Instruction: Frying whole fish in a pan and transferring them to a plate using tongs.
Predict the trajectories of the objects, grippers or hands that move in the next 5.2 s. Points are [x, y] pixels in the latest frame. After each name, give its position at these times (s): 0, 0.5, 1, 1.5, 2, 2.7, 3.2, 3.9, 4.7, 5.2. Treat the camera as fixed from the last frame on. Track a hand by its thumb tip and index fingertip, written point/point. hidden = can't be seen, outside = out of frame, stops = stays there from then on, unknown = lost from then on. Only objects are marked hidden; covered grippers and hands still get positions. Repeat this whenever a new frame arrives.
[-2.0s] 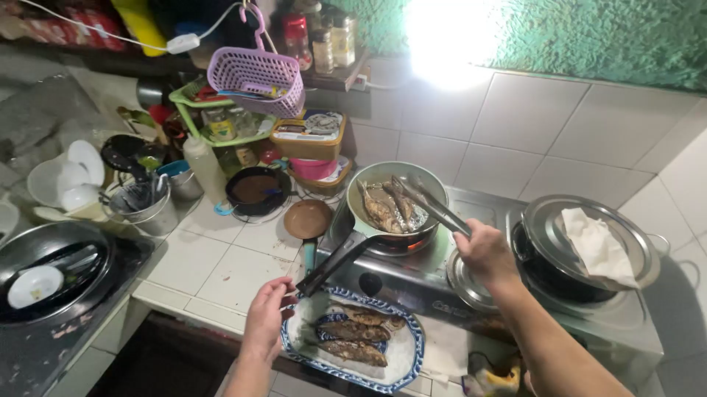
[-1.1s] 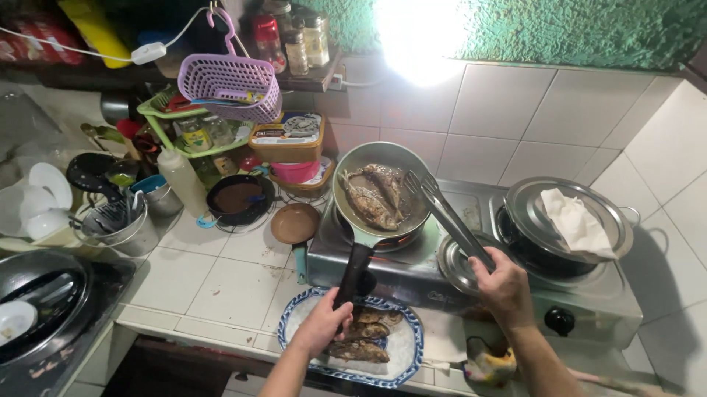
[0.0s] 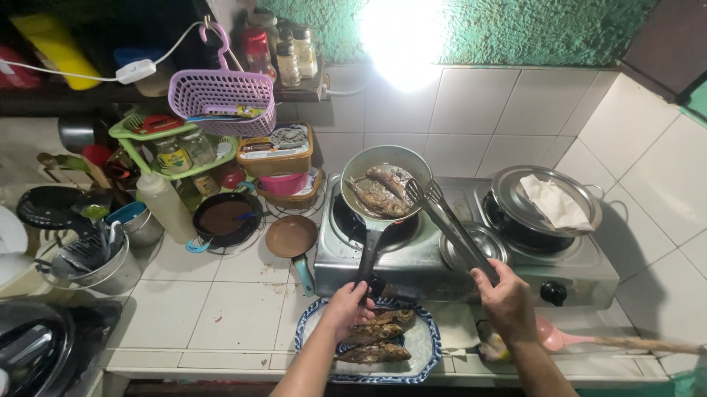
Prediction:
pale green frying pan with black handle: [384, 189] [392, 188] [399, 190] [396, 196] [381, 194] [364, 193] [372, 191] [386, 188] [394, 193] [378, 193]
metal tongs with dark grips: [452, 229] [455, 214] [456, 192] [459, 206] [407, 202] [427, 203] [416, 203] [462, 208] [421, 201] [431, 197]
whole fried fish: [390, 182] [401, 182] [413, 185] [404, 191] [387, 193] [385, 191] [378, 189] [386, 187] [389, 193] [385, 194]
left hand: [364, 283]/[369, 291] [378, 281]/[383, 290] [386, 288]/[392, 298] [325, 281]/[331, 291] [322, 284]/[329, 295] [316, 280]/[325, 297] [320, 279]/[332, 292] [380, 295]/[379, 301] [382, 290]/[382, 294] [310, 278]/[315, 277]
right hand: [475, 269]/[487, 261] [484, 241]/[487, 230] [492, 214]/[493, 202] [486, 222]/[487, 224] [430, 224]/[436, 218] [447, 224]/[459, 219] [443, 221]/[446, 221] [490, 239]/[490, 234] [438, 214]/[445, 212] [454, 214]/[456, 210]

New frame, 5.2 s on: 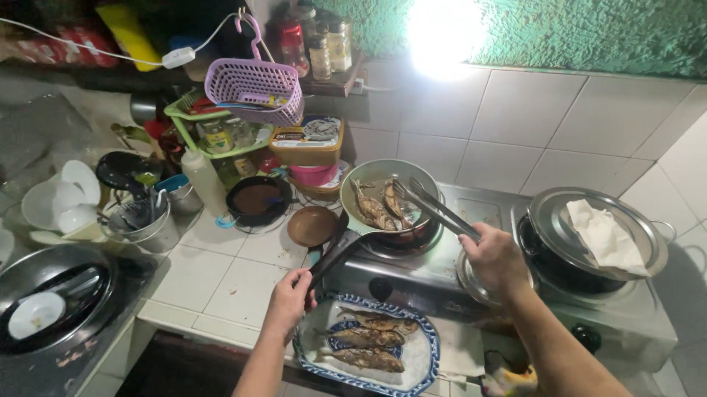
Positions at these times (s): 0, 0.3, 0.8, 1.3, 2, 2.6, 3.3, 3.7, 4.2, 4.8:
pale green frying pan with black handle: [389, 201] [405, 202] [403, 200] [401, 198] [407, 196] [405, 195] [401, 205] stops
metal tongs with dark grips: [440, 213] [425, 222] [457, 217] [449, 229] [455, 222] [483, 229] [482, 222] [442, 218] [448, 218] [421, 223]
whole fried fish: [394, 203] [402, 201] [410, 196] [410, 196] [423, 183] [429, 183] [426, 199] [412, 202] [398, 202] [408, 202]
left hand: [308, 273]/[315, 273] [306, 260]/[314, 260] [281, 249]/[294, 252] [294, 252]/[305, 252] [353, 297]/[359, 288] [391, 307]/[399, 307] [363, 298]/[370, 308] [322, 290]/[330, 296] [321, 289]/[329, 295] [327, 286]/[333, 297]
right hand: [461, 235]/[466, 231] [438, 245]/[450, 249] [473, 244]/[490, 246] [459, 265]/[482, 262] [477, 260]/[489, 249] [509, 268]/[519, 256] [506, 249]/[514, 240] [459, 241]/[472, 243] [466, 244]/[484, 243] [436, 251]/[449, 255]

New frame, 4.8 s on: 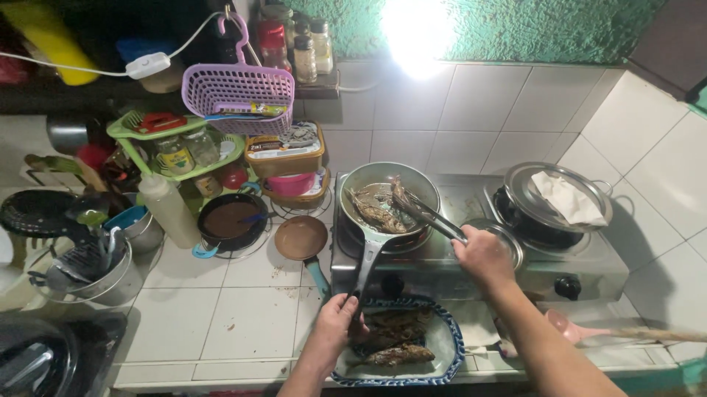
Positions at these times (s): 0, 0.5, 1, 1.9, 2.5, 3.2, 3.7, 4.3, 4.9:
pale green frying pan with black handle: [389, 204] [392, 200] [392, 198] [392, 198] [392, 198] [392, 195] [383, 187] [388, 189] [400, 192]
metal tongs with dark grips: [432, 216] [452, 214] [471, 221] [499, 259] [496, 308] [488, 271] [473, 211] [473, 210] [475, 197]
whole fried fish: [403, 200] [409, 202] [403, 199] [403, 199] [403, 199] [403, 199] [403, 179] [419, 180] [427, 190]
left hand: [355, 298]/[360, 307] [314, 296]/[321, 294] [322, 358]/[329, 350] [294, 370]/[306, 362] [298, 383]/[314, 379] [319, 277]/[298, 268] [393, 287]/[396, 295] [388, 293]/[397, 299] [371, 276]/[385, 283]
right hand: [453, 240]/[464, 241] [478, 237]/[482, 230] [503, 257]/[502, 250] [532, 296]/[518, 306] [529, 357]/[515, 367] [521, 313]/[505, 317] [509, 253]/[495, 252] [506, 244]/[502, 239] [511, 223]/[507, 224]

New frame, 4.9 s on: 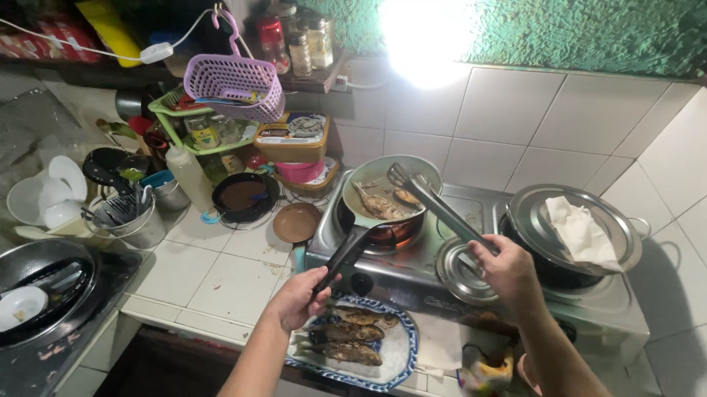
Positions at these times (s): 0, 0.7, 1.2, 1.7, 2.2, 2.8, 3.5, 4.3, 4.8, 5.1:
metal tongs with dark grips: [442, 210] [408, 218] [408, 224] [418, 220] [440, 207] [446, 227] [445, 231] [449, 265] [411, 218] [417, 206]
whole fried fish: [407, 195] [393, 205] [386, 195] [391, 200] [400, 194] [397, 189] [392, 190] [392, 190] [397, 183] [396, 183]
left hand: [323, 268]/[336, 277] [291, 253]/[297, 265] [286, 248]/[295, 258] [288, 248]/[296, 256] [341, 288]/[341, 293] [330, 281]/[336, 285] [322, 279]/[327, 285] [370, 297]/[376, 310] [338, 284]/[337, 283] [331, 291]/[332, 291]
right hand: [472, 244]/[473, 245] [432, 246]/[442, 250] [433, 242]/[437, 255] [446, 235]/[445, 249] [474, 241]/[472, 246] [479, 266]/[476, 268] [466, 274]/[457, 278] [460, 315]/[456, 316] [427, 255]/[440, 247] [432, 237]/[441, 231]

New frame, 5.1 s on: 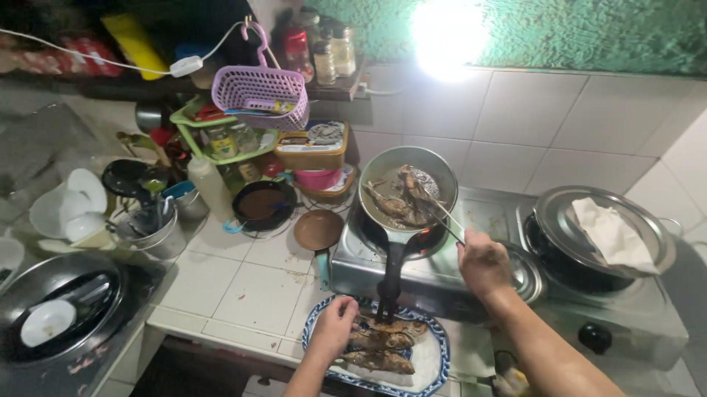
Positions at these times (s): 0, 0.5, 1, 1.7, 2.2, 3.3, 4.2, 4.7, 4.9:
pale green frying pan with black handle: [407, 192] [406, 191] [409, 197] [405, 198] [400, 197] [401, 199] [401, 200] [395, 205] [403, 199]
metal tongs with dark grips: [441, 214] [458, 208] [521, 298] outside outside outside [473, 389] [484, 351] [489, 338]
whole fried fish: [414, 190] [419, 190] [450, 243] [392, 343] [362, 356] [365, 382] [369, 373] stops
left hand: [354, 302]/[354, 302] [383, 302]/[370, 298] [336, 284]/[339, 284] [329, 277]/[333, 279] [324, 276]/[329, 280] [319, 281]/[316, 277] [321, 279]/[326, 276] [346, 294]/[355, 295] [362, 301]/[368, 304]
right hand: [458, 245]/[467, 239] [489, 235]/[487, 238] [573, 342]/[571, 358] outside outside outside outside outside outside

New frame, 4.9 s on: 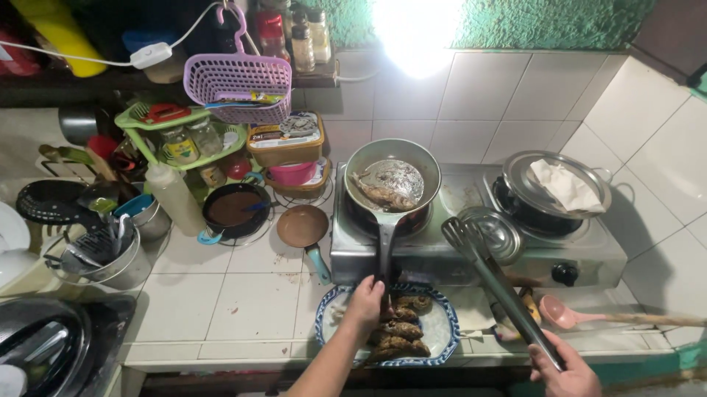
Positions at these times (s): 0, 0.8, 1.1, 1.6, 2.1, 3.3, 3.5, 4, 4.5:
metal tongs with dark grips: [497, 289] [492, 233] [480, 226] [485, 228] [490, 232] [498, 274] [497, 275] [500, 263] [515, 239]
left hand: [381, 281]/[386, 283] [382, 273]/[388, 280] [378, 274]/[385, 278] [375, 267]/[375, 266] [342, 264]/[349, 269] [332, 277]/[338, 277] [337, 272]/[343, 273] [339, 258]/[347, 260] [348, 254]/[357, 258]
right hand: [533, 352]/[539, 333] [530, 279]/[523, 267] [523, 269]/[512, 260] [530, 271]/[517, 264] [531, 275]/[517, 269] [520, 326]/[507, 333] [521, 322]/[511, 329] [529, 302]/[521, 309] [546, 276]/[535, 287]

